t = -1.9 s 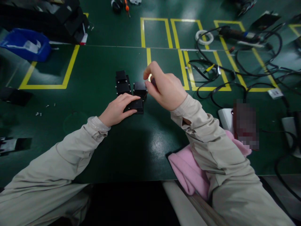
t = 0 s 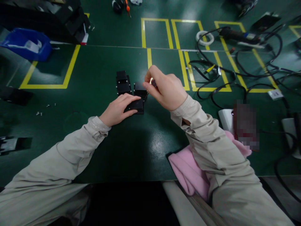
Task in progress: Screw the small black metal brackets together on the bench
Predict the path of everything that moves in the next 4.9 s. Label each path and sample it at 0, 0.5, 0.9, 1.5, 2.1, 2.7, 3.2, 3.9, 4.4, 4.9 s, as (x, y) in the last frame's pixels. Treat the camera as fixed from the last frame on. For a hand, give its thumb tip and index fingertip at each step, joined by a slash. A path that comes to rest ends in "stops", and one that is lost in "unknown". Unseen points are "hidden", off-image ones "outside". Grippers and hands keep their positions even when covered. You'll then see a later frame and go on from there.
right hand: (143, 83)/(144, 81) (141, 80)/(144, 81) (141, 81)/(144, 80) (145, 81)/(148, 80) (148, 84)/(146, 83) (146, 84)/(148, 84) (147, 86)/(148, 85) (148, 87)/(146, 84) (149, 85)/(146, 82) (150, 87)/(146, 81)

